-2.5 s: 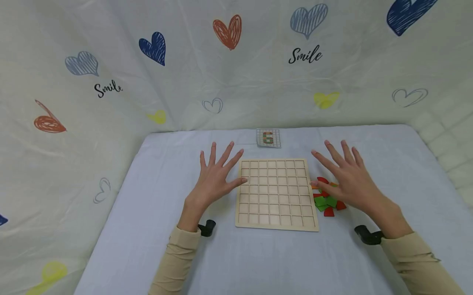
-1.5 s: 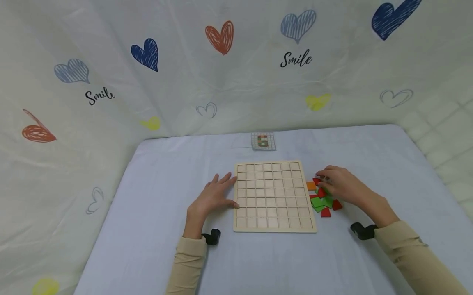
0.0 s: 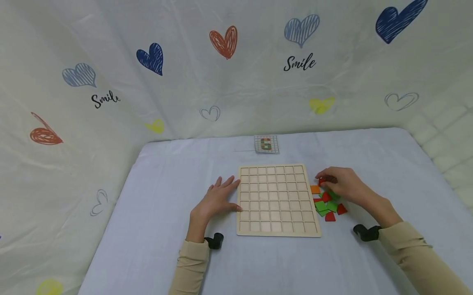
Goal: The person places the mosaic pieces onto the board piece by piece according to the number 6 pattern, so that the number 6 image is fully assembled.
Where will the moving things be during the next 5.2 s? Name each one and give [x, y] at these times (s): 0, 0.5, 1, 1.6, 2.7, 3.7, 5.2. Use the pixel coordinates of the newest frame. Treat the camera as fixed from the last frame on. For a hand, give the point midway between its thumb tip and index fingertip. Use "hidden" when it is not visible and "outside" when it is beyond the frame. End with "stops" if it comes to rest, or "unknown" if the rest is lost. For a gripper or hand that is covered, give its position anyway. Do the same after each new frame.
red quarter-circle tile: [321, 181] [314, 177] [300, 177] [286, 177] [280, 178] stops
right hand: [325, 183] [319, 178] [305, 176] [291, 175] [290, 177] [318, 182] [321, 186]

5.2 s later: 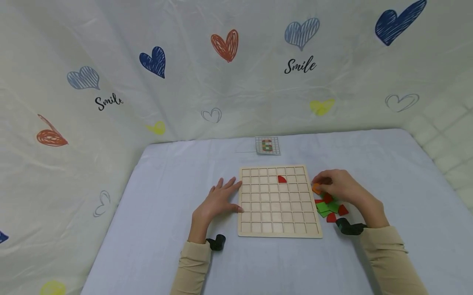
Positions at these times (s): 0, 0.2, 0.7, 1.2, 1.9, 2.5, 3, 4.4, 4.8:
orange square tile: [316, 188] [316, 187] [308, 184] [293, 179] [281, 179] [271, 178] stops
right hand: [321, 186] [323, 185] [317, 183] [302, 179] [288, 178] [279, 178] [279, 181] [314, 188] [327, 195]

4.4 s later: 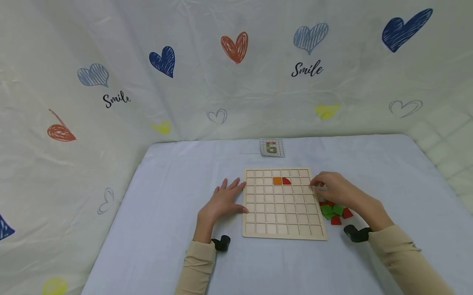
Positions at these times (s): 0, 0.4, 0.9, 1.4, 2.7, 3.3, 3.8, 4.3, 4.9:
red quarter-circle tile: [331, 202] [331, 202] [331, 202] [331, 202] [325, 191] [308, 183] [296, 179] [284, 181] [273, 181]
right hand: [320, 190] [332, 197] [335, 202] [335, 201] [331, 193] [314, 183] [304, 180] [291, 180] [279, 179]

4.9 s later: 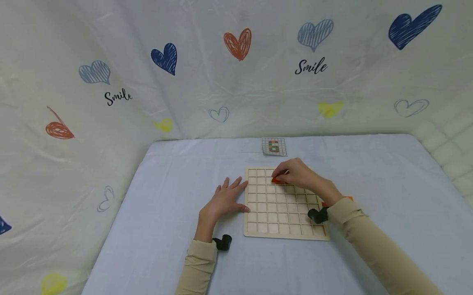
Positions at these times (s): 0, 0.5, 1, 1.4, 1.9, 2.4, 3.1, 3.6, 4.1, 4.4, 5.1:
green square tile: [333, 198] [333, 198] [333, 198] [333, 198] [333, 198] [333, 198] [333, 198] [333, 198] [334, 198] [330, 194] [317, 189]
right hand: [281, 178] [275, 179] [275, 180] [274, 180] [280, 179] [298, 183] [321, 192] [334, 199] [338, 200] [334, 195] [324, 190]

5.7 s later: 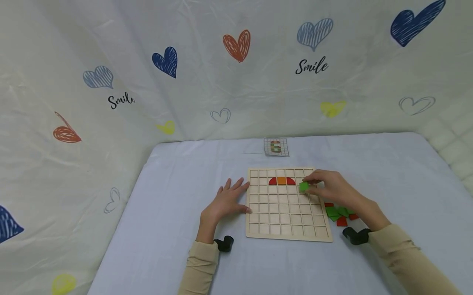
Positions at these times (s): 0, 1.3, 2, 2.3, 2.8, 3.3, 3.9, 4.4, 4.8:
green square tile: [304, 188] [279, 187] [272, 188] stops
right hand: [311, 188] [286, 188] [278, 190] [279, 190] [284, 190] [300, 194] [321, 202] [334, 208] [347, 205]

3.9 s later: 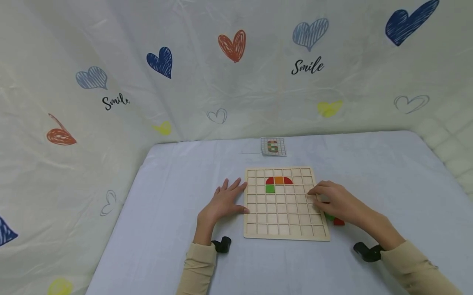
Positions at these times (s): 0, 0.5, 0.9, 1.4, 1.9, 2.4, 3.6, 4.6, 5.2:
orange square tile: [348, 200] [348, 200] [348, 200] [348, 200] [349, 200] [346, 195] [316, 191] [293, 192] [280, 194]
right hand: [317, 202] [330, 207] [343, 204] [354, 201] [353, 203] [350, 196] [323, 193] [299, 194] [287, 196]

